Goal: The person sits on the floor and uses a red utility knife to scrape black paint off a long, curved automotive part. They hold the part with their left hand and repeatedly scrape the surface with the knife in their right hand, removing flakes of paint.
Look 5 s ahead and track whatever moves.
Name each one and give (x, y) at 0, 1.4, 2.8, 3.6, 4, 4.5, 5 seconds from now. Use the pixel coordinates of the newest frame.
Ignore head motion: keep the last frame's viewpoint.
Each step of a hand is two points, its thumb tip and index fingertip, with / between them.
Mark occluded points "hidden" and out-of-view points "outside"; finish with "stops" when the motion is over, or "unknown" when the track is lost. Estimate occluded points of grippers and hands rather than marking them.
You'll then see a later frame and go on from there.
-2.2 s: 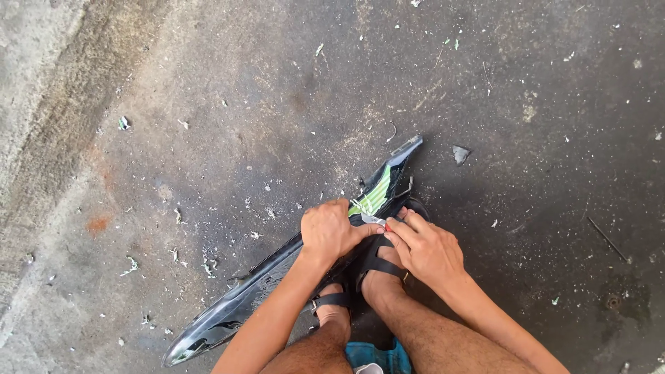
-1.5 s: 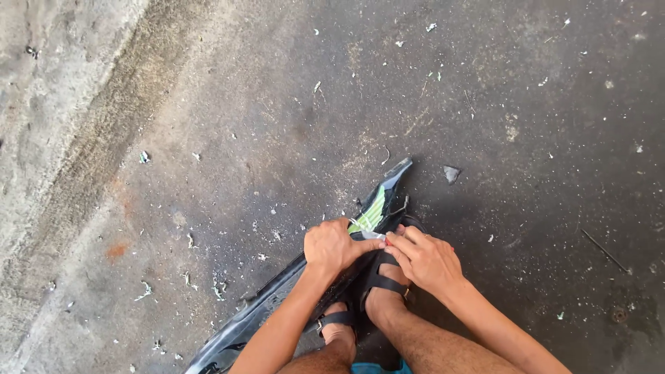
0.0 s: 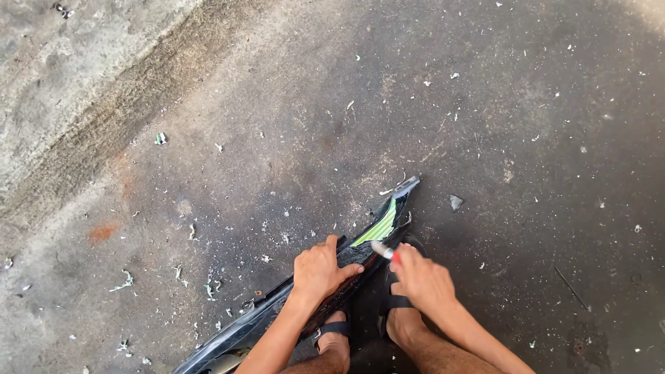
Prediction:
red utility knife: (394, 256) (390, 256) (379, 269) (372, 263) (370, 262) (373, 256) (370, 261)
left hand: (360, 269)/(331, 245) (361, 269)/(329, 246) (338, 239)/(333, 213) (365, 270)/(349, 241) (368, 262)/(342, 242) (373, 253)/(335, 249) (366, 260)/(344, 244)
right hand: (396, 262)/(406, 246) (391, 259)/(405, 260) (388, 283)/(384, 261) (373, 272)/(391, 264) (369, 272)/(389, 261) (375, 265)/(393, 265) (370, 269)/(387, 266)

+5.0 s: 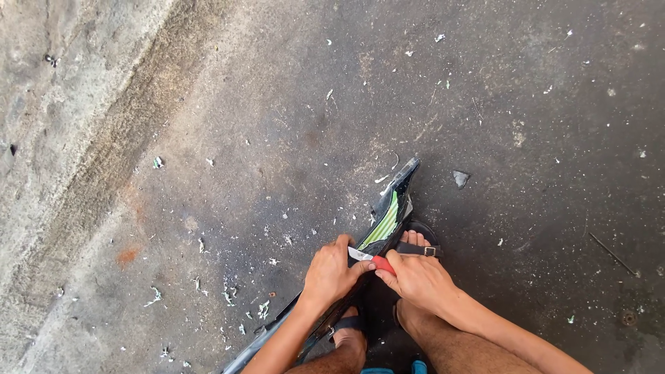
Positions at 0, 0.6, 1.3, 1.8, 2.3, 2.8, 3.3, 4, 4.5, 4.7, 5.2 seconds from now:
left hand: (372, 264)/(348, 248) (373, 263)/(346, 247) (375, 264)/(344, 245) (383, 254)/(340, 246) (375, 260)/(344, 244) (372, 261)/(345, 243) (373, 256)/(347, 246) stops

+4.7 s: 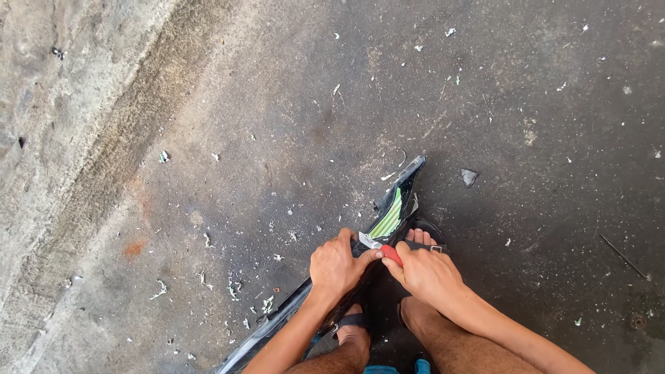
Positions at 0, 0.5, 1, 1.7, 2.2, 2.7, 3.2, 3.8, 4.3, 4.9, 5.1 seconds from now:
red utility knife: (388, 251) (389, 255) (393, 259) (390, 248) (390, 244) (390, 247) (392, 244) (398, 240) (391, 248) (390, 240) (391, 240)
left hand: (381, 252)/(353, 244) (383, 254)/(349, 242) (375, 280)/(351, 218) (391, 260)/(359, 236) (384, 250)/(359, 240) (385, 252)/(360, 243) (390, 247)/(358, 248) (394, 244)/(357, 243) (384, 251)/(357, 235) (385, 242)/(357, 244) (386, 241)/(356, 246)
right hand: (389, 262)/(407, 260) (391, 265)/(410, 262) (399, 270)/(418, 265) (392, 256)/(399, 244) (393, 252)/(407, 240) (392, 255)/(407, 243) (394, 251)/(409, 234) (394, 249)/(413, 230) (394, 257)/(408, 239) (387, 247)/(407, 238) (390, 247)/(407, 236)

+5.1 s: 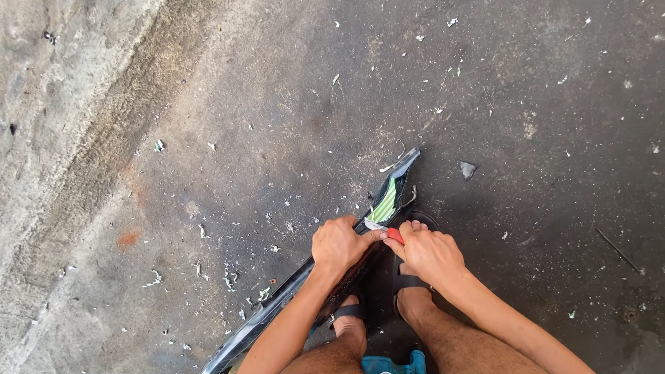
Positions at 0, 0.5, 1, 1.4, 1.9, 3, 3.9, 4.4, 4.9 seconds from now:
red utility knife: (392, 234) (398, 233) (392, 239) (386, 236) (393, 230) (391, 233) (381, 237) (390, 234) (406, 215)
left hand: (387, 233)/(357, 238) (392, 233)/(354, 232) (385, 242)/(357, 221) (379, 240)/(353, 235) (389, 230)/(353, 239) (387, 234)/(359, 241) (378, 238)/(356, 243) (380, 244)/(355, 243) (375, 244)/(355, 242)
right hand: (391, 240)/(408, 230) (393, 239)/(412, 225) (394, 247)/(409, 226) (382, 244)/(403, 235) (392, 237)/(409, 235) (388, 239)/(408, 235) (380, 245)/(400, 242) (387, 247)/(406, 241) (403, 224)/(422, 225)

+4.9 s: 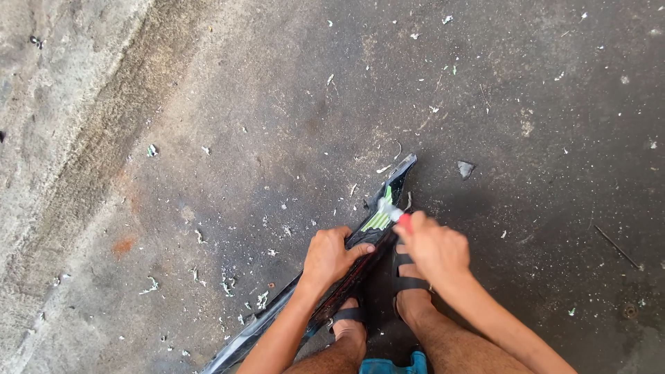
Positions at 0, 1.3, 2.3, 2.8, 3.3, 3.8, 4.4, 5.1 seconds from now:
red utility knife: (402, 219) (385, 241) stops
right hand: (398, 228)/(418, 228) (382, 247)/(400, 243) stops

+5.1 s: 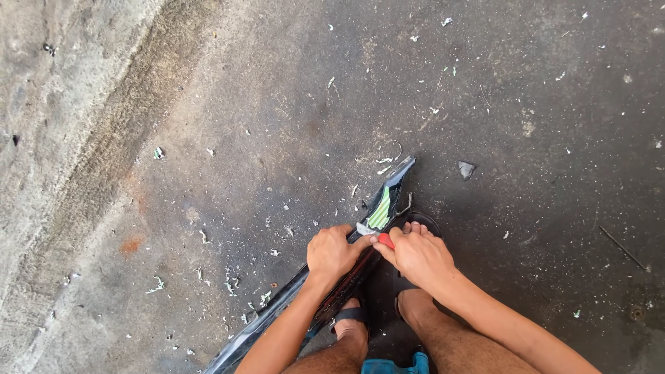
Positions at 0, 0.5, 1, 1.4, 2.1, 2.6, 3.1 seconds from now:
red utility knife: (383, 238) (386, 239) (388, 243) (390, 234) (400, 220) (410, 214) (386, 252)
long curved black automotive panel with green stripes: (301, 282) (300, 282) (299, 283) (302, 282) (303, 285) (297, 291) (289, 298)
left hand: (374, 237)/(351, 248) (376, 238)/(352, 247) (379, 243)/(351, 247) (376, 264)/(351, 241) (376, 266)/(348, 245) (364, 275)/(338, 252) (364, 271)/(335, 249)
right hand: (379, 246)/(400, 238) (381, 246)/(401, 239) (385, 251)/(402, 239) (390, 240)/(408, 229) (397, 227)/(421, 227) (406, 222)/(430, 221) (385, 261)/(405, 251)

